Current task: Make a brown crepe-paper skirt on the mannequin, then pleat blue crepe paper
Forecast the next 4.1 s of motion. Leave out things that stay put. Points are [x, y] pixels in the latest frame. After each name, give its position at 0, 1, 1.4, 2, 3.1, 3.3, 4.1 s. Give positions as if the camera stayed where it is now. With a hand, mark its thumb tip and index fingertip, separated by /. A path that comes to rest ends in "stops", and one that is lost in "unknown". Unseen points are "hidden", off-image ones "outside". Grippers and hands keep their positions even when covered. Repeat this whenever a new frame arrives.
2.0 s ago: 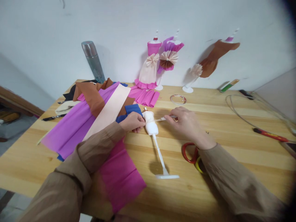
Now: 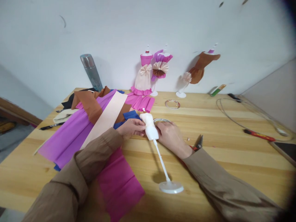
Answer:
small white mannequin with cream bodice: [152, 134] [154, 143] [154, 143] [154, 142] [157, 135] [155, 133] [149, 131]
white tape roll: [162, 121] [162, 121] [162, 120] [163, 120] [165, 120] [164, 120] [168, 118]
left hand: [151, 128]/[145, 128] [150, 134]/[145, 133] [149, 134]/[147, 133] [149, 134]/[149, 133] [159, 137]/[151, 131] [162, 140]/[151, 131] [153, 125]/[149, 124]
right hand: [156, 127]/[156, 130] [157, 133]/[156, 136] [158, 132]/[157, 137] [158, 131]/[157, 136] [159, 128]/[158, 131] [160, 128]/[157, 131] [157, 124]/[158, 128]

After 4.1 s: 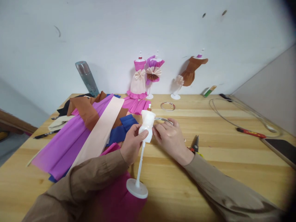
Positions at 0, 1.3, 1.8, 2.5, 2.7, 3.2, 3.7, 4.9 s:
small white mannequin with cream bodice: [146, 134] [148, 139] [141, 142] [139, 142] [140, 143] [140, 143] [141, 144] [139, 142]
white tape roll: [163, 121] [163, 125] [159, 133] [160, 140] [160, 143] [159, 139] [159, 137] [161, 130]
left hand: [149, 129]/[145, 128] [146, 128]/[152, 128] [142, 132]/[148, 141] [141, 132]/[151, 137] [142, 133]/[155, 131] [143, 132]/[158, 127] [142, 132]/[153, 146] [141, 130]/[159, 129]
right hand: [154, 127]/[155, 132] [156, 124]/[158, 132] [148, 128]/[156, 138] [149, 128]/[149, 145] [153, 130]/[158, 144] [162, 133]/[154, 145] [170, 128]/[160, 146] [187, 158]/[185, 149]

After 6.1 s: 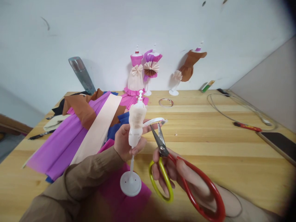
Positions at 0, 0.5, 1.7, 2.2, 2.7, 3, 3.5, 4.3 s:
scissors with red and yellow handles: [172, 166] [165, 159] [163, 159] [163, 165] [185, 157] [181, 152] stops
left hand: [134, 126]/[151, 123] [136, 127]/[148, 127] [137, 128]/[150, 137] [136, 128]/[145, 133] [134, 124]/[151, 123] [134, 125]/[149, 123] [134, 125]/[151, 125] [135, 126]/[151, 125]
right hand: [178, 159]/[156, 163] [165, 146]/[152, 158] [158, 144]/[152, 159] [154, 155]/[153, 165] [180, 158]/[175, 146] [182, 152]/[173, 138] [157, 156]/[160, 120] [167, 141]/[162, 126]

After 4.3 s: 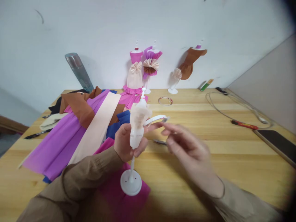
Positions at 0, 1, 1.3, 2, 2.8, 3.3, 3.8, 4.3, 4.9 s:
small white mannequin with cream bodice: [136, 139] [135, 125] [139, 120] [139, 128] [94, 84] [101, 93] [112, 100] [110, 101] [112, 102]
white tape roll: [156, 120] [170, 118] [169, 121] stops
blue crepe paper strip: [119, 122] [119, 122] [119, 122] [119, 122] [119, 122] [123, 125] [121, 129] [141, 125] [137, 150]
left hand: [135, 124]/[152, 123] [132, 115]/[144, 112] [135, 111]/[140, 112] [132, 120]/[140, 118] [70, 71]/[101, 72] [90, 80]/[107, 82] [106, 95]/[119, 93] [106, 97]/[120, 92] [101, 90]/[124, 92]
right hand: [167, 139]/[162, 124] [166, 127]/[160, 126] [153, 130]/[151, 132] [139, 154]/[143, 153] [138, 135]/[137, 138] [134, 124]/[133, 126] [133, 124]/[135, 126] [148, 117]/[148, 114] [129, 138]/[124, 128]

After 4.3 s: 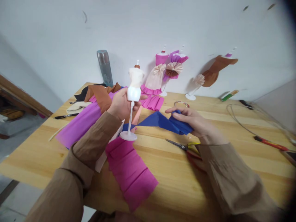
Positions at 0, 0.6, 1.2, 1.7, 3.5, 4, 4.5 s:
small white mannequin with cream bodice: [134, 96] [137, 97] [153, 115] [150, 112] [156, 115] [162, 121] [163, 122]
blue crepe paper strip: [160, 122] [150, 145] [158, 146] [164, 139] [154, 155] stops
brown crepe paper strip: [102, 97] [102, 97] [102, 97] [102, 97] [102, 97] [103, 100] [132, 116]
left hand: [131, 91]/[144, 89] [129, 84]/[149, 89] [150, 100]/[165, 111] [146, 98]/[162, 106] [153, 100]/[170, 108] [157, 102]/[180, 116] [160, 100]/[181, 118]
right hand: [169, 115]/[167, 113] [144, 133]/[139, 124] [152, 135]/[147, 132] [153, 129]/[154, 129] unknown

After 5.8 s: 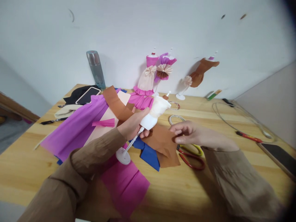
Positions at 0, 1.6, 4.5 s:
small white mannequin with cream bodice: [148, 122] [110, 84] [146, 124]
blue crepe paper strip: [148, 154] [140, 137] [147, 157]
brown crepe paper strip: [156, 137] [124, 101] [153, 123]
left hand: [149, 108]/[159, 124] [99, 68]/[114, 72] [145, 101]/[159, 112]
right hand: [173, 142]/[171, 140] [148, 134]/[154, 143] [167, 135]/[159, 127]

